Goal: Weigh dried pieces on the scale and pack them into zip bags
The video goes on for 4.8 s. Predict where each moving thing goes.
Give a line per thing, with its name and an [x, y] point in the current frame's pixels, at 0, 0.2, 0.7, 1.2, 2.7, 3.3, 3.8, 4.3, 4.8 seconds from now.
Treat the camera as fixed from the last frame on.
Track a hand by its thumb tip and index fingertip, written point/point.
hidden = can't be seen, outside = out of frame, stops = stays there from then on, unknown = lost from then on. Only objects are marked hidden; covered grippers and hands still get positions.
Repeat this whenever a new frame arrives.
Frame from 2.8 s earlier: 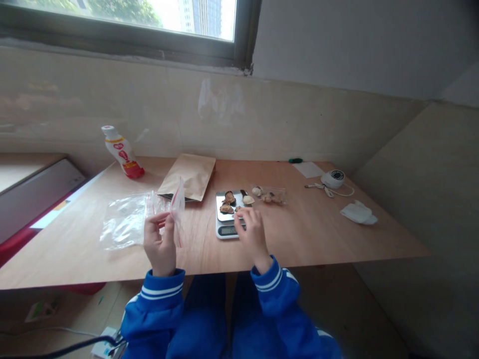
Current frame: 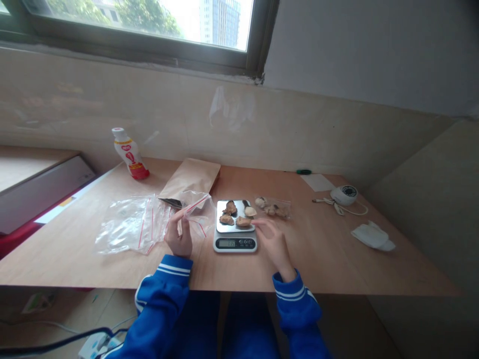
clear zip bag with red seal: [196, 212] [194, 213] [194, 220] hidden [195, 222] [195, 222] [198, 221] [189, 218] [201, 231]
oblong tan dried piece: [243, 222] [243, 222] [243, 222] [243, 222] [227, 221] hidden hidden hidden hidden
oval brown dried slice: [227, 219] [227, 219] [227, 219] [227, 219] hidden [232, 211] [201, 215] hidden hidden
curled dark brown dried piece: [231, 208] [231, 208] [231, 208] [231, 208] [231, 209] [232, 209] [203, 212] [192, 211] [191, 220]
round cream dried piece: [250, 211] [250, 211] [250, 211] [250, 211] [250, 211] [248, 208] [247, 204] [245, 200] [204, 232]
small black dried strip: [245, 203] [245, 203] [245, 203] [245, 203] [245, 203] [245, 200] [244, 196] [243, 191] hidden
left hand: [184, 217]/[187, 211] [181, 217]/[184, 210] [173, 220]/[178, 216] unknown
right hand: [258, 227]/[252, 225] [279, 238]/[274, 236] [279, 243]/[273, 242] [275, 242]/[269, 241] [219, 227]/[221, 217] [226, 211]/[229, 207] [232, 201]/[228, 193] [243, 205]/[246, 195] [215, 221]/[219, 208]

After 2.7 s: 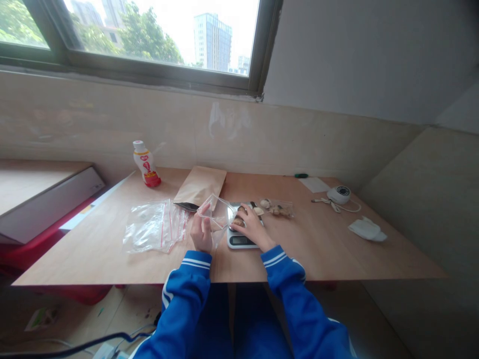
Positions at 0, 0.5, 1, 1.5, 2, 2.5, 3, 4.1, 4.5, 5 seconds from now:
clear zip bag with red seal: [214, 219] [214, 220] [216, 219] [207, 217] [218, 229] [217, 231] [224, 237] [248, 259] [253, 256] [258, 261]
oblong tan dried piece: [239, 220] hidden hidden hidden hidden hidden [225, 244] [253, 264] [258, 261] [264, 265]
oval brown dried slice: hidden [245, 209] [219, 214] hidden hidden hidden hidden hidden hidden hidden
curled dark brown dried piece: [241, 209] [244, 208] [219, 212] [208, 211] [209, 219] [210, 228] [211, 239] [234, 259] [236, 256] [241, 261]
round cream dried piece: [259, 210] [258, 207] [257, 203] [255, 200] [221, 228] [226, 230] [233, 232] [273, 256] [276, 254] [284, 261]
small black dried strip: [253, 204] [253, 201] [252, 197] [252, 192] hidden hidden hidden hidden hidden hidden
left hand: [206, 219]/[209, 206] [207, 218]/[210, 206] [208, 217]/[210, 206] [195, 215]/[199, 204] [208, 215]/[213, 210] [205, 214]/[208, 210] [204, 224]/[204, 224] [219, 236]/[221, 241] [222, 239]/[221, 235] [227, 244]/[224, 242]
right hand: [232, 226]/[233, 217] [240, 210]/[241, 206] [246, 200]/[241, 193] [254, 204]/[255, 195] [233, 218]/[234, 207] [227, 228]/[229, 217] [247, 228]/[246, 222] [285, 237]/[273, 233] [289, 239]/[281, 234] [295, 243]/[288, 240]

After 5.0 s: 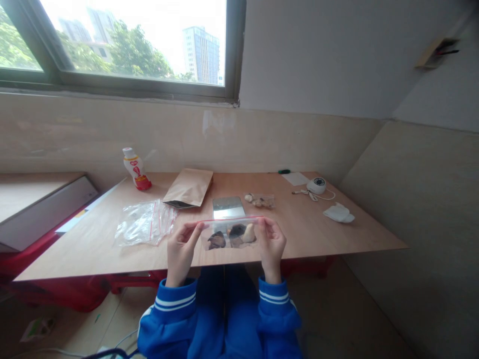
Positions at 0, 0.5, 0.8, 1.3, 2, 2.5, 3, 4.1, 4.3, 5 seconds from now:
round cream dried piece: [249, 234] [243, 232] [242, 235] [244, 235] [239, 236] [242, 237] [241, 243] hidden hidden hidden
left hand: [203, 226]/[202, 226] [198, 222]/[198, 223] [201, 225]/[200, 230] [203, 225]/[202, 229] [206, 229]/[205, 229] [208, 232]/[208, 227] [211, 232]/[211, 230] [214, 236]/[214, 234] [215, 233]/[214, 233] [219, 238]/[218, 238]
right hand: [260, 221]/[257, 221] [250, 221]/[250, 216] [249, 222]/[246, 224] [251, 222]/[250, 223] [244, 224]/[241, 225] [247, 226]/[244, 223] [241, 227]/[238, 227] [234, 233]/[230, 230] [234, 232]/[231, 231] [225, 235]/[223, 228]

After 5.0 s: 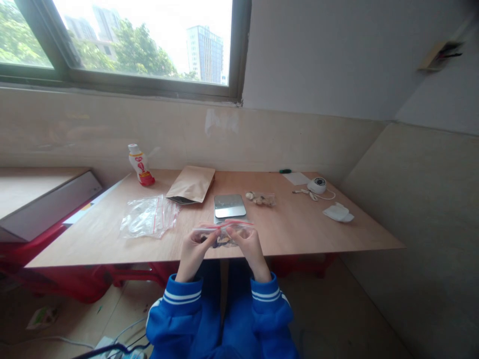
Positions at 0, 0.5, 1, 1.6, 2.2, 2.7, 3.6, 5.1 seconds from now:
clear zip bag with red seal: [225, 235] [225, 234] [221, 234] [222, 232] [222, 233] [219, 236] [224, 237] [263, 204]
left hand: [221, 231]/[219, 231] [221, 230]/[221, 229] [216, 229]/[216, 231] [218, 228]/[218, 228] [218, 229]/[218, 230] [213, 229]/[212, 231] [219, 231]/[218, 229] [188, 218]/[199, 216]
right hand: [227, 228]/[224, 222] [227, 227]/[228, 226] [225, 229]/[223, 226] [227, 227]/[225, 228] [225, 227]/[225, 229] [225, 227]/[224, 226] [226, 229]/[226, 224] [287, 193]/[272, 198]

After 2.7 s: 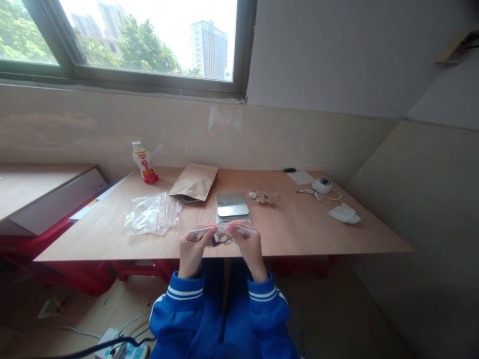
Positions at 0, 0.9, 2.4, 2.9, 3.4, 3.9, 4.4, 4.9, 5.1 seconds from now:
clear zip bag with red seal: [222, 235] [227, 236] [267, 204] [264, 204] [263, 198] stops
left hand: [216, 228]/[215, 230] [221, 230]/[220, 228] [191, 216]/[202, 214] [175, 204]/[178, 192] [188, 190]/[190, 187] [193, 188]/[194, 184] [195, 195]/[195, 193] [193, 198]/[193, 195] [192, 198]/[192, 195]
right hand: [228, 226]/[227, 225] [229, 228]/[228, 223] [292, 193]/[275, 197] [260, 205]/[270, 198] [199, 208]/[192, 202] [194, 196]/[194, 192] [203, 208]/[200, 207] stops

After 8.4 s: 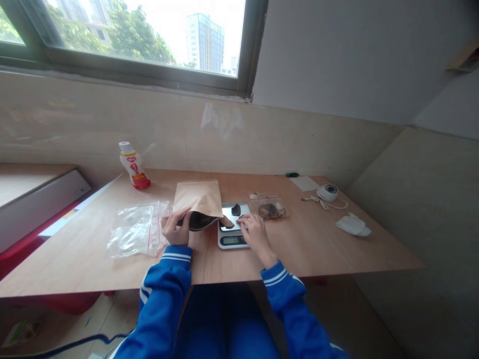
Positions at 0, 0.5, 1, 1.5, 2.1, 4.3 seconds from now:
right hand: [243, 222]/[237, 221] [199, 232]/[190, 224] unknown

